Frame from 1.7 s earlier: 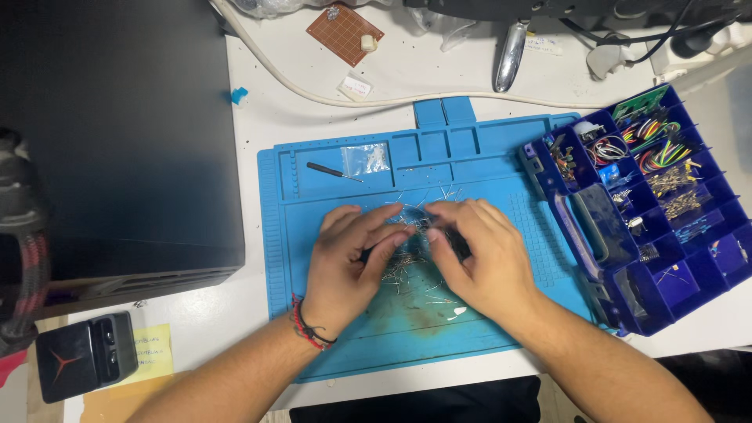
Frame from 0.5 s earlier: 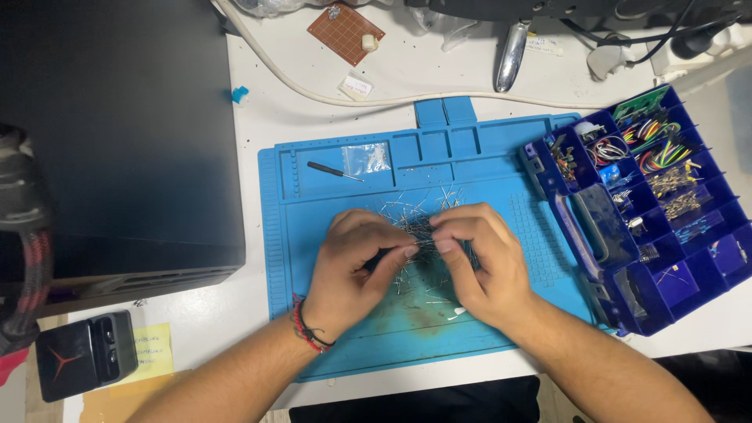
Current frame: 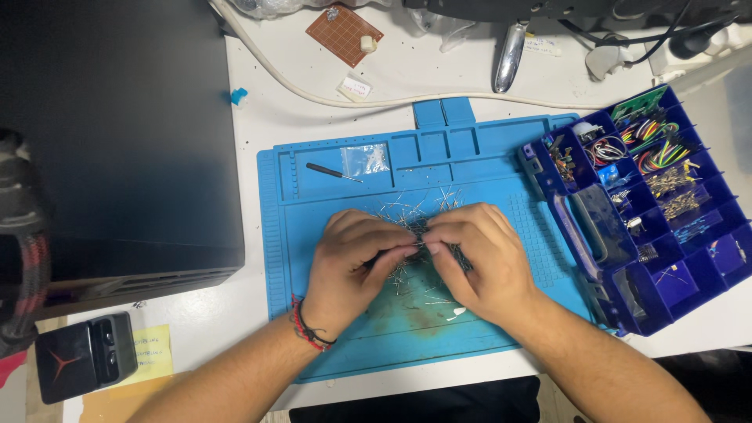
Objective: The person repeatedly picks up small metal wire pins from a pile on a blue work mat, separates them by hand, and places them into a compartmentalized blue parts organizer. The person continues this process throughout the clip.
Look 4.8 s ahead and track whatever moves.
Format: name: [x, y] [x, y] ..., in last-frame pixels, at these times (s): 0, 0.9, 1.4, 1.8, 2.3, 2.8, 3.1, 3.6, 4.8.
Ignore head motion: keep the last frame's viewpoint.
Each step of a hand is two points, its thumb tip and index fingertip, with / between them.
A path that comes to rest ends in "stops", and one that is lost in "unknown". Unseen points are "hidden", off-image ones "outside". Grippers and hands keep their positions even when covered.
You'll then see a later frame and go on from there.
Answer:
thin metal wire pin: [421, 243] [421, 252] [420, 257] [422, 250] [629, 189] hidden hidden hidden hidden
left hand: [413, 246]/[416, 241] [412, 250]/[420, 247] [412, 255]/[417, 255] [412, 257]/[419, 255] [415, 269]/[419, 266] [417, 264]/[419, 262] [377, 240]/[398, 218] [341, 221]/[360, 220] [372, 231]/[387, 225]
right hand: [433, 242]/[425, 238] [423, 249]/[427, 251] [422, 255]/[423, 257] [432, 247]/[429, 247] [658, 186]/[653, 190] [732, 173]/outside [529, 239]/[588, 223] [405, 258]/[407, 208] [421, 236]/[414, 207]

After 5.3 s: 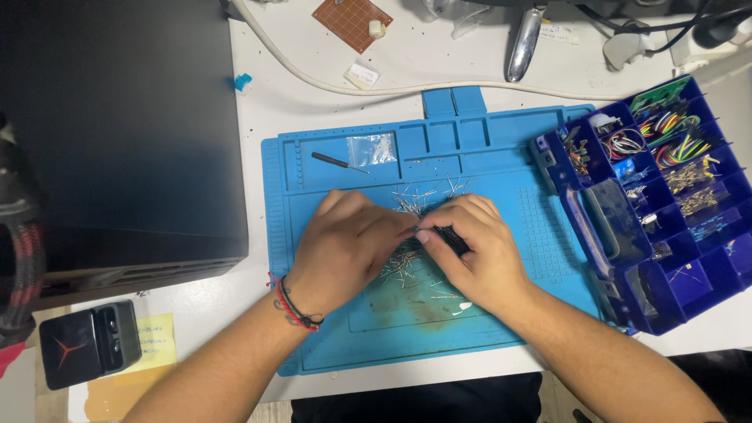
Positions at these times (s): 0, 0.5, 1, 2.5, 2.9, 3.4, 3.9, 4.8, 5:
thin metal wire pin: [417, 228] [417, 233] [419, 241] [423, 247] [426, 250] stops
left hand: [408, 233]/[413, 223] [413, 236]/[413, 231] [416, 242]/[412, 238] [416, 246]/[417, 242] [419, 248]/[421, 246] [420, 253]/[425, 248] [415, 246]/[419, 244] [423, 251]/[428, 241] [424, 252]/[432, 240]
right hand: [420, 232]/[421, 228] [421, 235]/[425, 229] [422, 241]/[426, 239] [423, 246]/[427, 246] [425, 247]/[432, 251] [425, 247]/[433, 253] [428, 245]/[432, 237] [430, 245]/[435, 248] [433, 243]/[436, 247]

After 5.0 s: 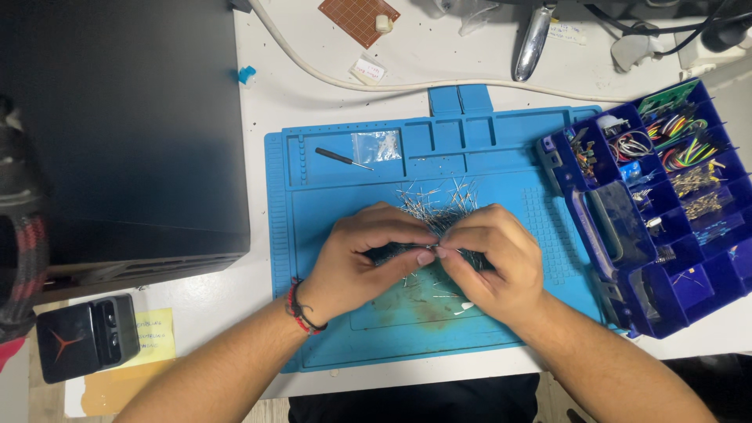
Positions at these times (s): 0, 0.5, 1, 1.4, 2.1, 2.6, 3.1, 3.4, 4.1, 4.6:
thin metal wire pin: [436, 247] [432, 243] [430, 247] [431, 251] [426, 255] [433, 251] [613, 239] outside hidden hidden
left hand: [430, 251]/[439, 240] [431, 248]/[436, 237] [425, 244]/[432, 239] [428, 251]/[431, 247] [421, 249]/[420, 247] [425, 250]/[427, 245] [427, 253]/[425, 251] [426, 251]/[425, 249] [384, 207]/[384, 209] [384, 207]/[382, 211]
right hand: [439, 243]/[442, 247] [434, 241]/[439, 241] [431, 246]/[433, 246] [434, 250]/[434, 252] [433, 253]/[437, 253] [438, 250]/[441, 248] [632, 241]/[635, 244] [745, 187]/[744, 185] [649, 212]/[695, 214] [714, 192]/[708, 169]

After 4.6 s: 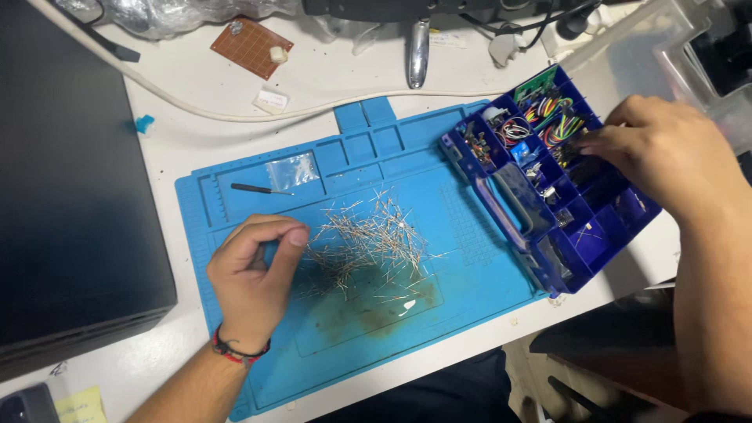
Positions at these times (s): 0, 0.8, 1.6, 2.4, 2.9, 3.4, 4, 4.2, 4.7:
thin metal wire pin: hidden hidden hidden hidden hidden hidden [307, 283] [321, 257] [341, 243]
left hand: [301, 230]/[299, 234] [302, 234]/[300, 235] [301, 231]/[302, 234] [253, 233]/[291, 256] [247, 226]/[288, 259] [241, 224]/[283, 258] [255, 221]/[291, 248] [292, 234]/[310, 235] [336, 250]/[338, 236]
right hand: [591, 159]/[582, 140] [600, 165]/[584, 147] [629, 195]/[616, 185] [379, 293]/[370, 235] [325, 294]/[326, 266] [296, 309]/[285, 294] [308, 287]/[307, 281] [327, 262]/[328, 256] [352, 239]/[355, 230]

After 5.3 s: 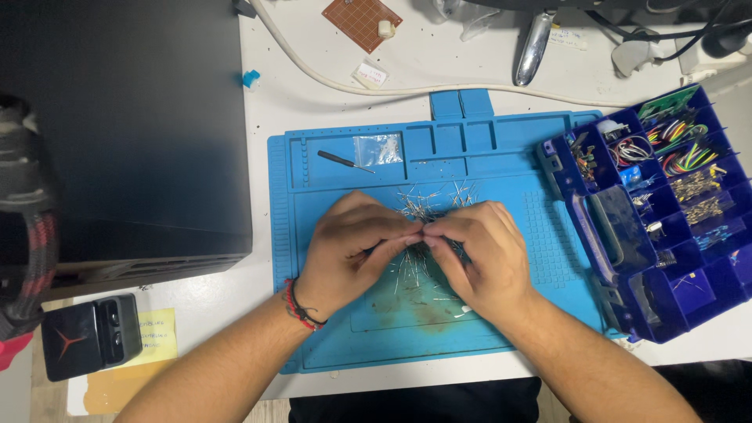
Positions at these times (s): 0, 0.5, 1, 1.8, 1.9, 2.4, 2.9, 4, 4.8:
thin metal wire pin: [423, 234] [426, 237] [428, 245] [424, 239] [429, 244] [428, 236] [430, 241] [438, 241] hidden
left hand: [415, 234]/[424, 231] [419, 238]/[430, 236] [424, 246]/[432, 246] [421, 243]/[425, 227] [424, 241]/[436, 236] [419, 236]/[430, 233] [415, 239]/[426, 236] [423, 253]/[429, 242] [417, 242]/[418, 241]
right hand: [425, 235]/[426, 229] [431, 239]/[428, 239] [435, 241]/[426, 241] [435, 237]/[434, 236] [434, 240]/[432, 240] [434, 232]/[437, 231] [439, 234]/[444, 236] [460, 231]/[445, 235] [738, 195]/[740, 173]

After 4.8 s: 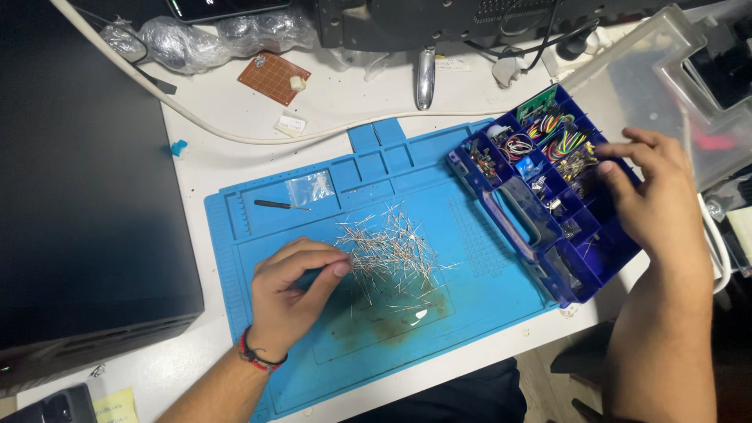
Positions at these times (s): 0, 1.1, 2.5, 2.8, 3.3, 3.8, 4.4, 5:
left hand: [347, 263]/[347, 263] [254, 264]/[275, 260] [336, 261]/[340, 264] [370, 282]/[367, 280] [375, 286]/[373, 276] [378, 284]/[368, 280] [372, 279]/[374, 276] [379, 287]/[377, 281]
right hand: [605, 166]/[601, 149] [387, 264]/[415, 197] [388, 267]/[406, 210] [384, 284]/[384, 259] [382, 286]/[385, 280] [382, 287]/[381, 285] [383, 285]/[385, 280] [386, 280]/[385, 278]

